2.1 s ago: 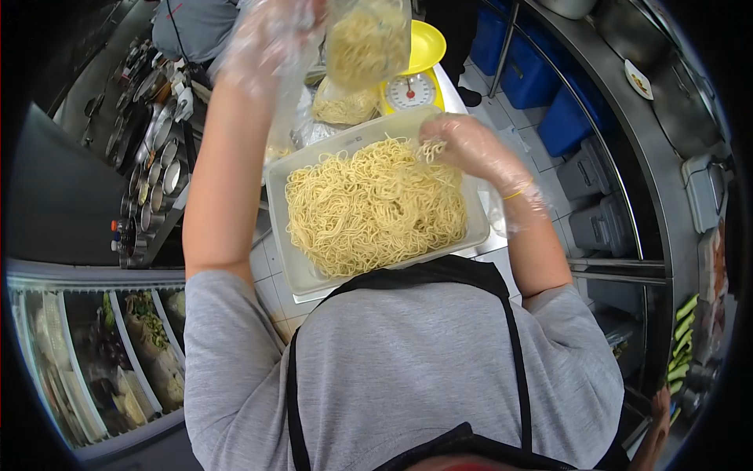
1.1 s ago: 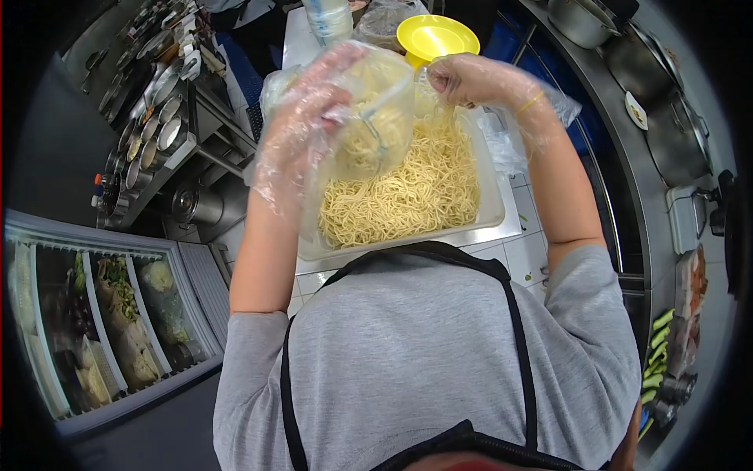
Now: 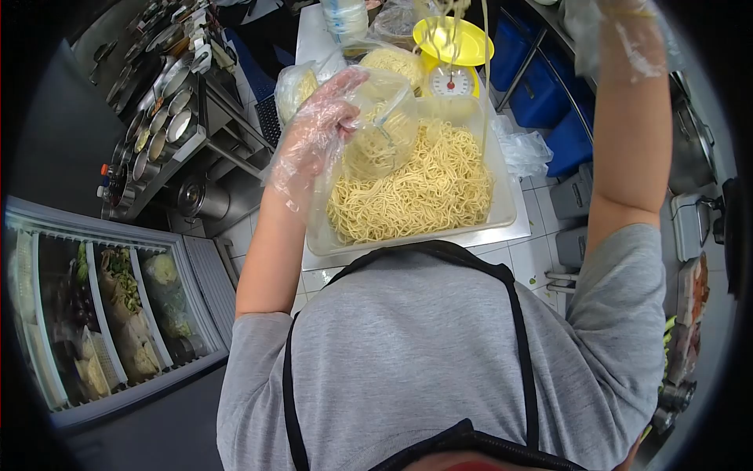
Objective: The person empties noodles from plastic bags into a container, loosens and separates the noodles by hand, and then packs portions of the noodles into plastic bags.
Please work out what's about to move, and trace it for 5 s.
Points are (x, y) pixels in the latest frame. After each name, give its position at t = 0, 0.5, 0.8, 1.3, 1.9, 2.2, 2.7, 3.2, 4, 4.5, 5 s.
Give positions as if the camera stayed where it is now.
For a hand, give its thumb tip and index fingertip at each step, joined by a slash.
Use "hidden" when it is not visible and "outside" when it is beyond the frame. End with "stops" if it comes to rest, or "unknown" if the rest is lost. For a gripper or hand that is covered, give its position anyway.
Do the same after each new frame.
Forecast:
clear plastic bag of noodles: (379, 132) (381, 134) (378, 140) (390, 151) (390, 130) (433, 68) (455, 29) (477, 33) (459, 35) (463, 39) (458, 42)
small handful of yellow noodles: (445, 21) (371, 37) (367, 90) (393, 109) hidden hidden hidden hidden hidden hidden hidden
left hand: (351, 109)/(356, 74) (355, 107)/(357, 77) (350, 109)/(353, 81) (382, 126)/(377, 103) (367, 93)/(370, 66) outside outside outside outside outside outside
right hand: outside (384, 10)/(350, 7) (378, 51)/(353, 36) (395, 122)/(388, 103) (436, 175)/(430, 155) (435, 175)/(432, 143) (438, 177)/(436, 151) (440, 177)/(437, 151) (434, 172)/(434, 149) stops

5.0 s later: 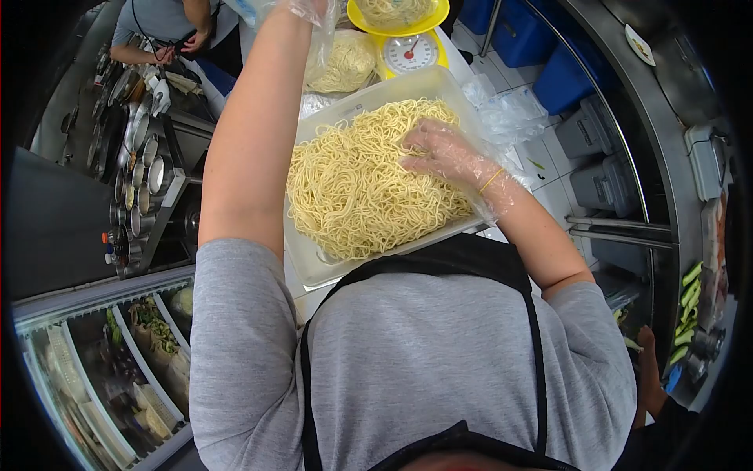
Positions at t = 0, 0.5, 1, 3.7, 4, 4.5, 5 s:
clear plastic bag of noodles: (394, 9) (396, 11) (370, 86) hidden hidden hidden (395, 18)
left hand: outside outside (330, 26)/(345, 3) unknown
right hand: (407, 165)/(408, 145) (401, 164)/(397, 140) (440, 133)/(431, 120) unknown

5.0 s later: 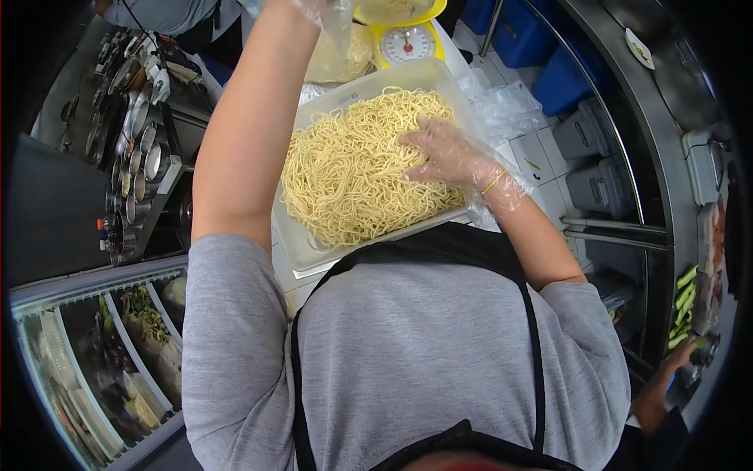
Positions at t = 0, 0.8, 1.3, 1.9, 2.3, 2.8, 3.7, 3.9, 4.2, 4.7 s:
clear plastic bag of noodles: (392, 8) (353, 130) (353, 148) (384, 157) (343, 188) (372, 197) (361, 168) (358, 170) (351, 170) (351, 143)
left hand: outside (328, 130)/(321, 100) (313, 126)/(302, 112) (261, 169)/(209, 75) (335, 167)/(361, 107) (374, 150)/(388, 111) (380, 146)/(376, 111) (371, 142)/(366, 119) (365, 154)/(369, 122) (299, 145)/(293, 125)
right hand: (410, 173)/(407, 137) (406, 122)/(412, 101) (351, 109)/(356, 74) (363, 118)/(353, 106) (293, 136)/(275, 116) (347, 144)/(334, 136) (372, 125)/(355, 99) (367, 134)/(353, 107) (345, 143)/(337, 130) (348, 145)/(360, 98)

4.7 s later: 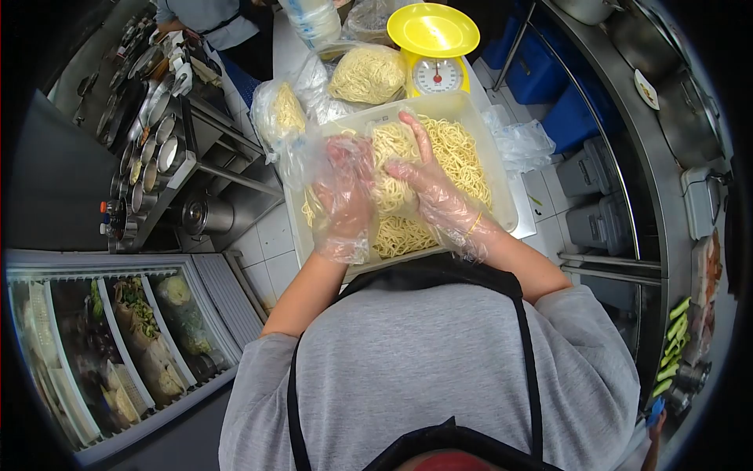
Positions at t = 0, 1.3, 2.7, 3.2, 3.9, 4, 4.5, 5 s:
clear plastic bag of noodles: (392, 162) (389, 178) (319, 83) (323, 100) stops
left hand: (344, 157)/(338, 137) (360, 143)/(365, 141) (308, 54)/(299, 56) outside outside outside outside outside
right hand: (392, 165)/(401, 122) (375, 170)/(400, 139) (438, 156)/(442, 152) (433, 177)/(439, 171) stops

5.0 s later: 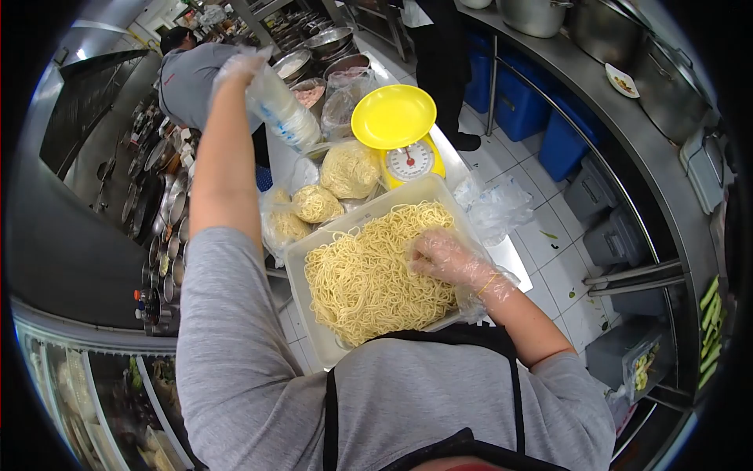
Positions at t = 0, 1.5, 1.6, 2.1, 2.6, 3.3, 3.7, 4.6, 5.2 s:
clear plastic bag with blue print: (256, 68) (311, 262) (312, 253) (305, 267) (325, 254) (323, 251) (347, 264) (344, 260) (379, 215)
large handful of yellow noodles: hidden hidden hidden (415, 271) (410, 234) (383, 233) (353, 283) (386, 284) (405, 258)
left hand: (268, 54)/(253, 63) (310, 309)/(296, 290) (306, 303)/(315, 299) (287, 284)/(287, 263) (340, 290)/(344, 269) (341, 284)/(344, 263) (378, 299)/(373, 277) (371, 284)/(368, 276) (375, 285)/(371, 278)
right hand: (415, 266)/(420, 258) (382, 225)/(357, 215) (388, 222)/(368, 210) (431, 278)/(405, 261) (427, 252)/(405, 221) (394, 262)/(383, 182) (376, 300)/(357, 262) (391, 297)/(388, 277) (389, 253)/(385, 240)

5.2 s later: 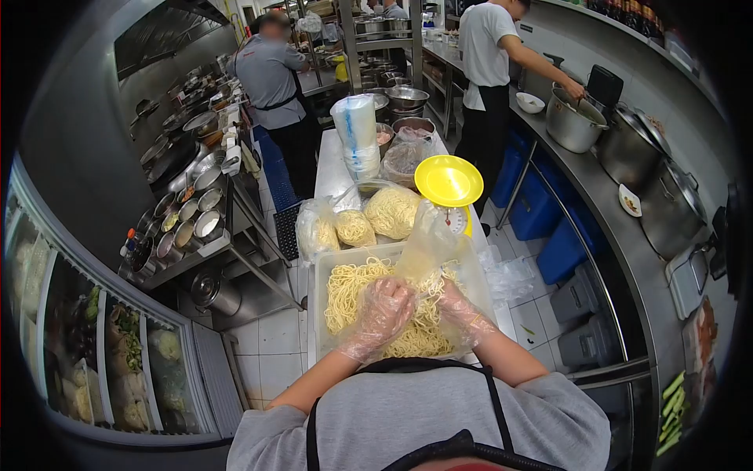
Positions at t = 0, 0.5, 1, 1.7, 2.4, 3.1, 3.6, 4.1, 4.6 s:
clear plastic bag with blue print: (426, 250) (442, 260) (433, 250) (425, 274) (413, 291) (407, 281) (375, 260) (411, 294) (407, 275)
large handful of yellow noodles: (428, 294) (432, 308) (438, 297) (426, 286) (417, 299) (413, 293) (410, 285) (412, 306) (417, 280)
left hand: (411, 301)/(412, 293) (414, 307)/(415, 297) (413, 301)/(416, 295) (419, 305)/(416, 296) (407, 302)/(405, 298) (396, 282)/(400, 261) (370, 270)/(366, 234) (410, 321)/(414, 275) (401, 298)/(389, 250)
right hand: (418, 286)/(415, 275) (429, 282)/(418, 276) (450, 268)/(432, 263) (432, 274)/(421, 274) (424, 313)/(425, 296) (422, 315)/(415, 273) (429, 312)/(428, 294) (407, 314)/(407, 295) (430, 303)/(440, 263)

